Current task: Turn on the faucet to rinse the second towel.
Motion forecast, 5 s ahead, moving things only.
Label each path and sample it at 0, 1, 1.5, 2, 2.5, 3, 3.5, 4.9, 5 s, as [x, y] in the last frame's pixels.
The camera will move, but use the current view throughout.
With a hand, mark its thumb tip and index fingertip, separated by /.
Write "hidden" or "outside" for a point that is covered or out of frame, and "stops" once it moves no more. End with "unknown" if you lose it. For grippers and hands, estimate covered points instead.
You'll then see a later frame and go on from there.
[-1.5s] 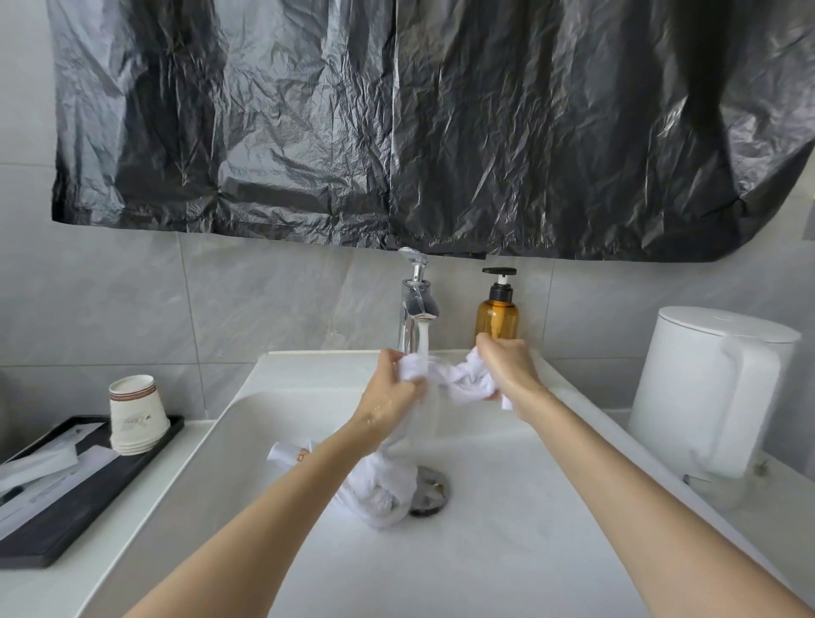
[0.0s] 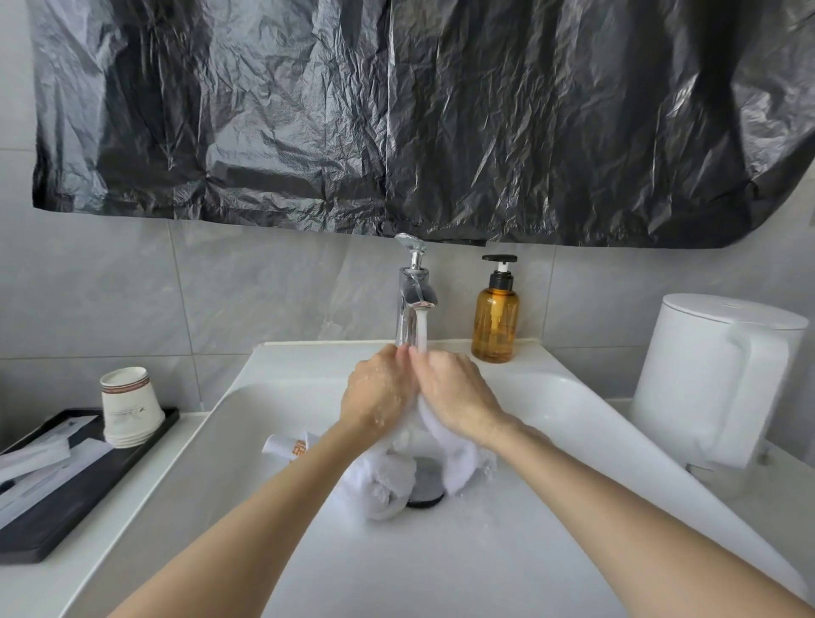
white towel: [410, 452] [412, 449] [422, 420] [425, 354] [425, 435] [421, 414] [438, 377] [425, 403] [442, 395]
left hand: [402, 344]/[401, 371] [411, 325]/[423, 349] [443, 348]/[417, 344] [393, 356]/[399, 331] [406, 320]/[425, 343] [386, 312]/[402, 343] [459, 373]/[421, 321] [417, 321]/[418, 348] [438, 362]/[418, 345]
right hand: [417, 337]/[422, 385] [423, 326]/[416, 351] [465, 315]/[458, 349] [459, 316]/[447, 338] [419, 332]/[428, 362] [407, 349]/[412, 352] [437, 325]/[446, 326] [457, 325]/[457, 356] [476, 323]/[470, 338]

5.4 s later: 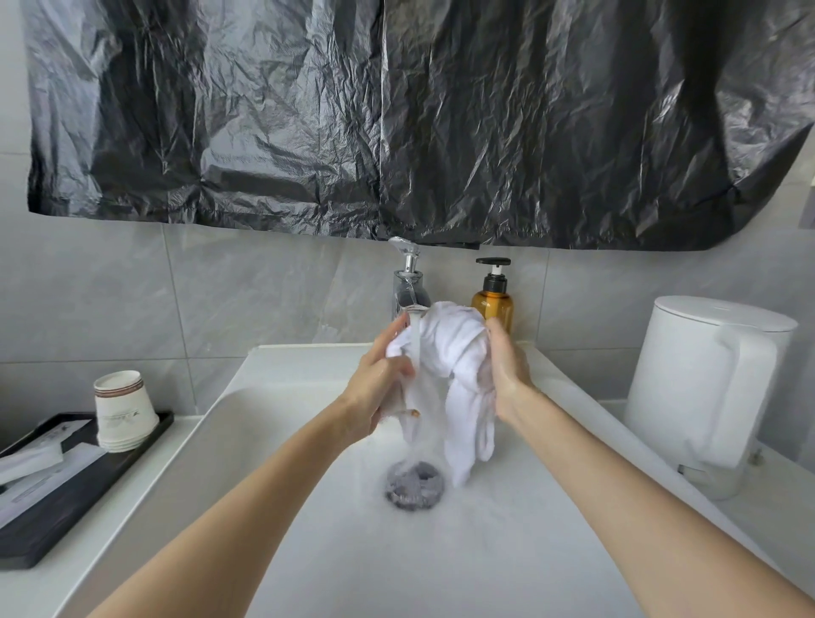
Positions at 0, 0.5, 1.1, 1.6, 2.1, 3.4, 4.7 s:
white towel: [448, 363] [418, 403] [429, 391] [426, 399] [436, 360] [383, 371] [404, 458]
left hand: [406, 373]/[417, 321] [416, 328]/[426, 340] [426, 344]/[419, 372] [351, 304]/[340, 322] [363, 316]/[343, 325] [376, 349]/[381, 336] [411, 350]/[410, 378]
right hand: [481, 323]/[470, 339] [429, 334]/[425, 359] [427, 323]/[444, 337] [427, 422]/[433, 364] [444, 352]/[441, 340] [431, 363]/[417, 360] [428, 346]/[415, 382]

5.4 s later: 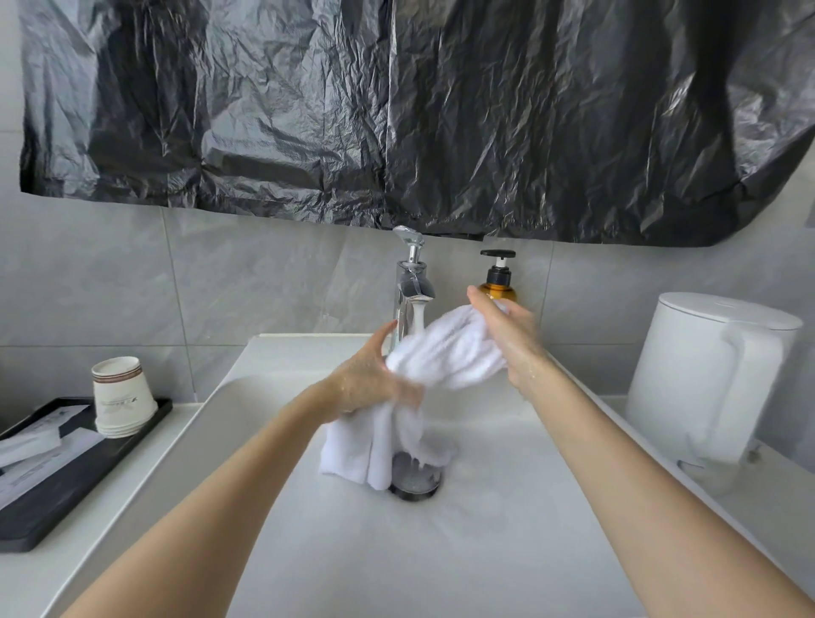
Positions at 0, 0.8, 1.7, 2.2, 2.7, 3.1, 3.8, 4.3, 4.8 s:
white towel: [420, 367] [393, 400] [412, 421] [415, 433] [441, 365] [446, 352] [425, 406] [438, 391] [429, 366]
left hand: [423, 402]/[403, 325] [409, 376]/[382, 333] [417, 321]/[416, 313] [401, 334]/[413, 361] [454, 380]/[421, 326] [405, 362]/[409, 306] [397, 330]/[410, 353] [403, 321]/[407, 351] [393, 317]/[399, 355]
right hand: [469, 287]/[473, 312] [406, 330]/[405, 334] [418, 323]/[415, 343] [419, 331]/[422, 363] [472, 299]/[462, 317] [476, 326]/[477, 339] [421, 320]/[424, 348] [417, 345]/[446, 327] [472, 341]/[469, 351]

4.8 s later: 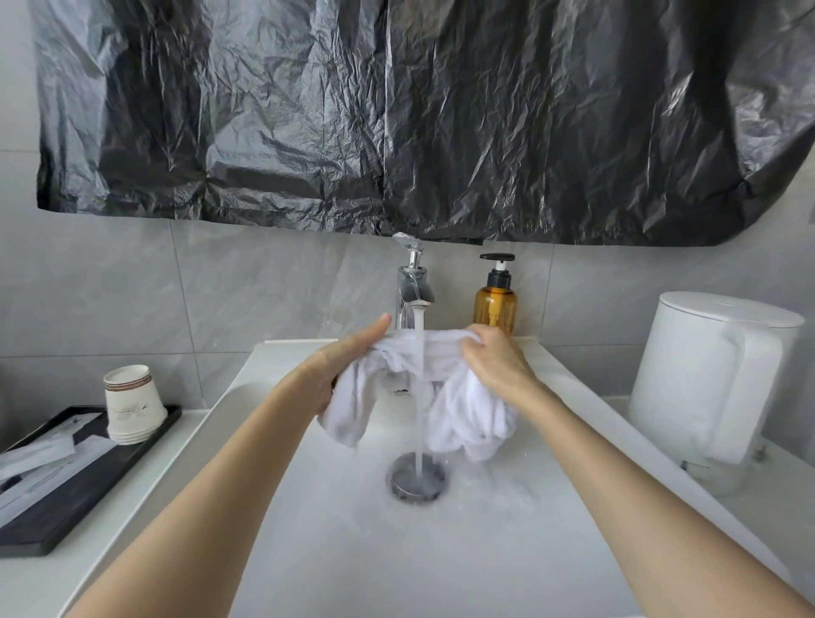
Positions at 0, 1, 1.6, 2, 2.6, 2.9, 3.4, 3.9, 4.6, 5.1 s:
white towel: [430, 370] [407, 372] [401, 377] [405, 423] [394, 383] [384, 371] [400, 392] [395, 380] [434, 362] [421, 400]
left hand: [394, 322]/[401, 359] [396, 350]/[397, 366] [412, 324]/[397, 332] [413, 337]/[400, 365] [359, 334]/[370, 349] [360, 312]/[372, 333] [395, 332]/[398, 350] [400, 322]/[406, 345] [415, 327]/[411, 311] [401, 328]/[387, 351]
right hand: [472, 344]/[470, 354] [430, 307]/[428, 331] [412, 312]/[412, 317] [418, 324]/[415, 357] [410, 328]/[426, 321] [380, 328]/[401, 314] [421, 336]/[424, 358] [411, 418]/[412, 328] [431, 354]/[441, 345] [418, 328]/[419, 353]

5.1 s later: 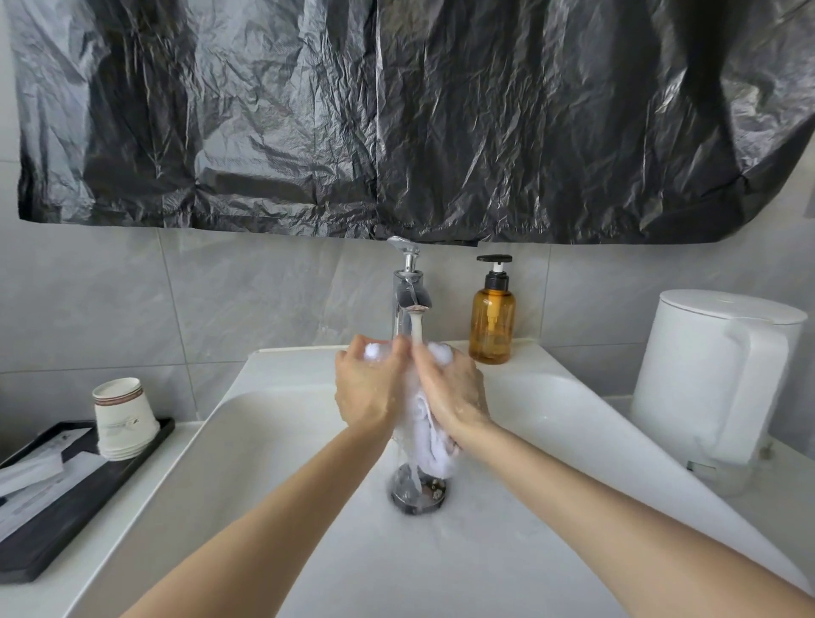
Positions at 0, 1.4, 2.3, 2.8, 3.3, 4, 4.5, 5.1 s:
white towel: [420, 408] [412, 409] [396, 379] [402, 403] [399, 383] [400, 415] [408, 379] [397, 383]
left hand: [398, 334]/[384, 358] [395, 339]/[393, 367] [396, 318]/[398, 350] [387, 329]/[395, 346] [364, 335]/[379, 353] [400, 334]/[406, 369] [403, 346]/[402, 339] [396, 347]/[400, 356]
right hand: [416, 334]/[417, 359] [418, 333]/[436, 365] [396, 331]/[404, 317] [416, 330]/[423, 353] [423, 320]/[417, 325] [427, 331]/[438, 374] [444, 326]/[453, 362] [405, 329]/[409, 335]

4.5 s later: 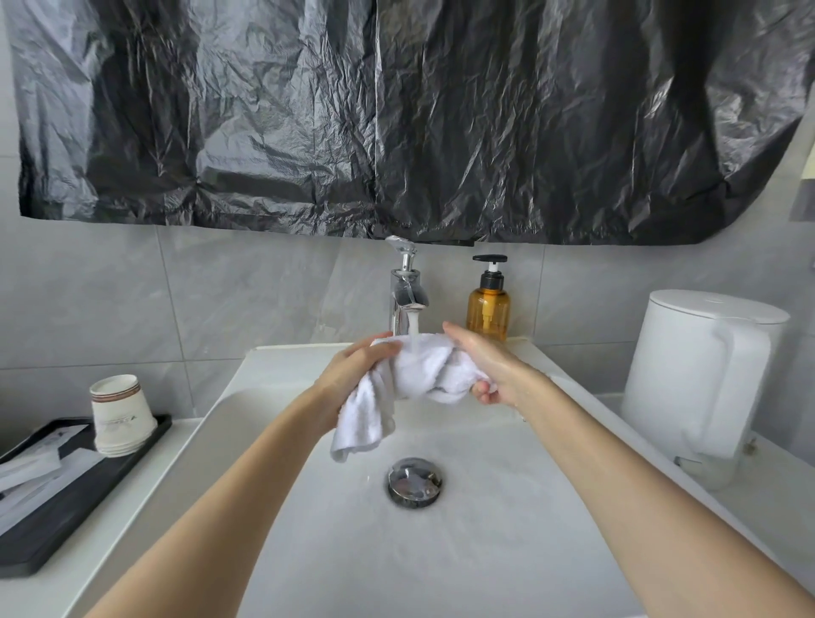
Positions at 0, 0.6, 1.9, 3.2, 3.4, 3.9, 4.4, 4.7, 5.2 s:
white towel: [405, 376] [394, 380] [431, 363] [418, 372] [409, 389] [404, 397] [389, 362] [365, 344] [374, 354]
left hand: [400, 344]/[399, 337] [394, 345]/[397, 353] [425, 330]/[393, 299] [416, 332]/[394, 301] [418, 332]/[408, 333] [394, 345]/[387, 364] [350, 319]/[349, 352] [319, 302]/[346, 330] [327, 306]/[347, 328]
right hand: [441, 324]/[449, 360] [403, 327]/[406, 333] [450, 334]/[444, 315] [430, 317]/[428, 338] [421, 318]/[409, 338] [417, 352]/[419, 375] [443, 320]/[431, 313] [424, 259]/[398, 224] [428, 275]/[392, 249]

